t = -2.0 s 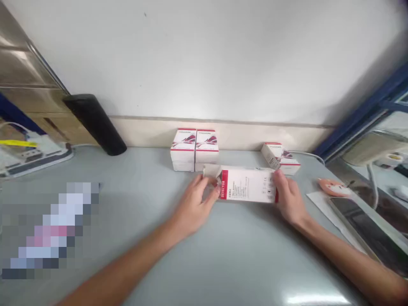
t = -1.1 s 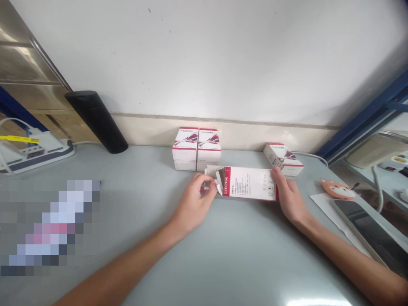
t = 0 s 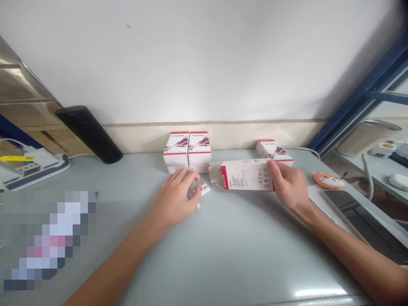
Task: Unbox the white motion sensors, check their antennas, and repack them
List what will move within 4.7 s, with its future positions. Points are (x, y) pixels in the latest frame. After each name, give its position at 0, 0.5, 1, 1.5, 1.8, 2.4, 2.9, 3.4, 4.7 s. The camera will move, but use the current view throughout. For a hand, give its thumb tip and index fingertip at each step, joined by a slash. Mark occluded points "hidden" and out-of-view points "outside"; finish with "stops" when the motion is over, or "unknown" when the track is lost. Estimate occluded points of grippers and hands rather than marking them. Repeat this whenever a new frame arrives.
red and white detector box: (247, 175) (273, 145) (274, 144) (217, 176) (228, 186) (226, 196) (223, 187) (186, 193) (186, 193)
small white mounting bracket: (203, 190) (222, 188) (231, 169) stops
white motion sensor: hidden hidden hidden hidden hidden hidden hidden (255, 173) (249, 203)
clear plastic bag: hidden hidden hidden hidden hidden hidden (251, 177) (257, 173) (270, 172)
left hand: (198, 190)/(199, 187) (218, 190)/(228, 190) (241, 183)/(240, 166) (223, 188)/(218, 168) (223, 192)/(228, 176) (224, 198)/(237, 187) (200, 192)/(221, 177) (241, 211)/(233, 177) (243, 207)/(252, 205)
right hand: (268, 162)/(280, 183) (311, 142)/(277, 148) (305, 144)/(274, 148) (253, 193)/(245, 184) (254, 185)/(248, 178) (245, 186)/(249, 193) (254, 168)/(251, 171) (265, 164)/(266, 164) (293, 139)/(287, 134)

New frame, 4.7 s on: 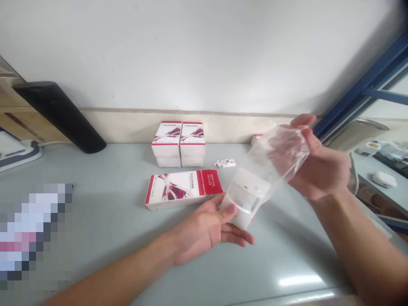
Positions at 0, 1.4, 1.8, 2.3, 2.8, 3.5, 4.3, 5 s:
white motion sensor: (244, 199) (225, 198) (221, 197) (225, 203) (226, 209) (231, 219) (221, 204) (218, 201)
clear plastic bag: (268, 166) (235, 148) stops
left hand: (237, 203)/(246, 200) (214, 194)/(231, 181) (211, 187)/(232, 190) (217, 190)/(238, 208) (216, 193)/(235, 213) (220, 196)/(244, 217) (211, 192)/(235, 197) (209, 187)/(229, 185)
right hand: (295, 130)/(288, 126) (232, 162)/(227, 179) (232, 162)/(230, 181) (267, 131)/(260, 143) (295, 119)/(289, 130) (291, 134)/(284, 134) (235, 166)/(222, 177) (232, 162)/(214, 183)

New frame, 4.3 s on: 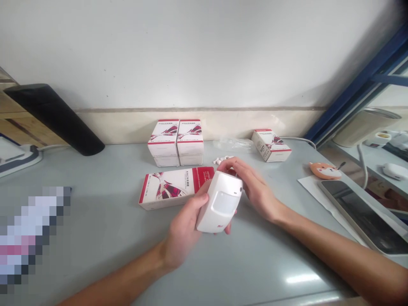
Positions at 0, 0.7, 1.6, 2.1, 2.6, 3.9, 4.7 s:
white motion sensor: (220, 203) (216, 200) (221, 212) (212, 206) (221, 206) (211, 189) (225, 192)
clear plastic bag: (232, 144) (232, 144) (232, 144) (232, 144) (232, 144) (232, 145) (230, 162)
left hand: (209, 191)/(234, 195) (206, 186)/(228, 183) (212, 191)/(233, 207) (203, 184)/(229, 196) (208, 191)/(235, 202) (195, 176)/(207, 161) (216, 194)/(219, 172)
right hand: (233, 163)/(221, 175) (230, 159)/(212, 182) (288, 121)/(287, 127) (237, 164)/(221, 153) (246, 152)/(240, 141) (255, 151)/(252, 150) (239, 175)/(222, 181)

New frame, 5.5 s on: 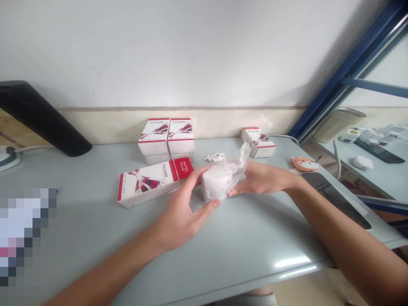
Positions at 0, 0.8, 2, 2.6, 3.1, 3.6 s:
white motion sensor: (219, 183) (212, 182) (194, 158) (198, 176) (198, 157) (195, 177)
clear plastic bag: (226, 175) (213, 177) (195, 157) (199, 176) (199, 158) (196, 173)
left hand: (218, 199)/(212, 168) (218, 197)/(212, 186) (199, 173)/(164, 133) (183, 159)/(182, 167) (184, 165)/(190, 179) (188, 158)/(190, 179)
right hand: (227, 198)/(215, 183) (216, 213)/(204, 194) (222, 158)/(226, 160) (231, 166)/(229, 170) (227, 158)/(229, 156) (202, 212)/(193, 169)

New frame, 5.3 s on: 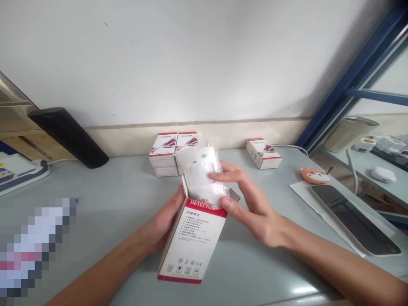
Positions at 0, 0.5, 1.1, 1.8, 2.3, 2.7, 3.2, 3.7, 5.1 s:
red and white detector box: (193, 238) (192, 242) (193, 233) (204, 212) (204, 218) (205, 219) (205, 213) (197, 203) (213, 202)
small white mounting bracket: (216, 170) (216, 170) (216, 170) (216, 170) (216, 170) (216, 170) (216, 170) (216, 170) (225, 170)
white motion sensor: (203, 177) (204, 180) (201, 195) (209, 206) hidden hidden hidden hidden (210, 196)
clear plastic bag: (203, 173) (204, 176) (202, 191) (209, 205) hidden hidden hidden hidden (209, 195)
left hand: (183, 184)/(216, 190) (186, 188)/(209, 201) (181, 192)/(203, 191) (195, 205)/(211, 180) (194, 197)/(213, 190) (200, 217)/(216, 195) (192, 203)/(207, 194) (190, 191)/(188, 173) (211, 211)/(189, 194)
right hand: (220, 204)/(211, 182) (220, 206)/(221, 160) (228, 218)/(218, 188) (222, 221)/(215, 198) (224, 208)/(231, 195) (224, 211)/(222, 208) (216, 206)/(213, 189) (210, 211)/(205, 173) (218, 176)/(212, 166)

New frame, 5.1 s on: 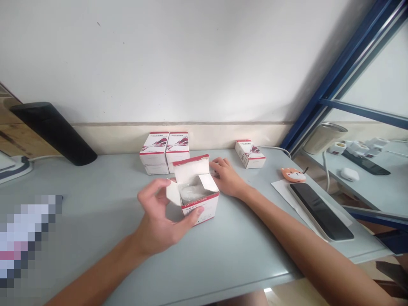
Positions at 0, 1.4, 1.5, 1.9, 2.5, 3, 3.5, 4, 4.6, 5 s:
small white mounting bracket: (213, 169) (201, 193) (201, 193) (200, 195) (206, 180) (201, 184) (190, 188) (194, 185) (193, 180) (194, 180)
left hand: (196, 206)/(175, 189) (199, 213)/(187, 195) (198, 212)/(186, 192) (199, 215)/(199, 205) (188, 208)/(200, 193) (189, 210)/(201, 201) (189, 210)/(201, 203) (190, 210)/(192, 186) (190, 210)/(196, 184) (188, 208)/(196, 187)
right hand: (206, 175)/(202, 166) (200, 200)/(198, 188) (208, 195)/(202, 183) (205, 206)/(207, 206) (209, 188)/(203, 183) (203, 189)/(215, 189) (202, 198)/(197, 194) (206, 194)/(199, 186) (196, 202)/(193, 191) (198, 201)/(196, 201)

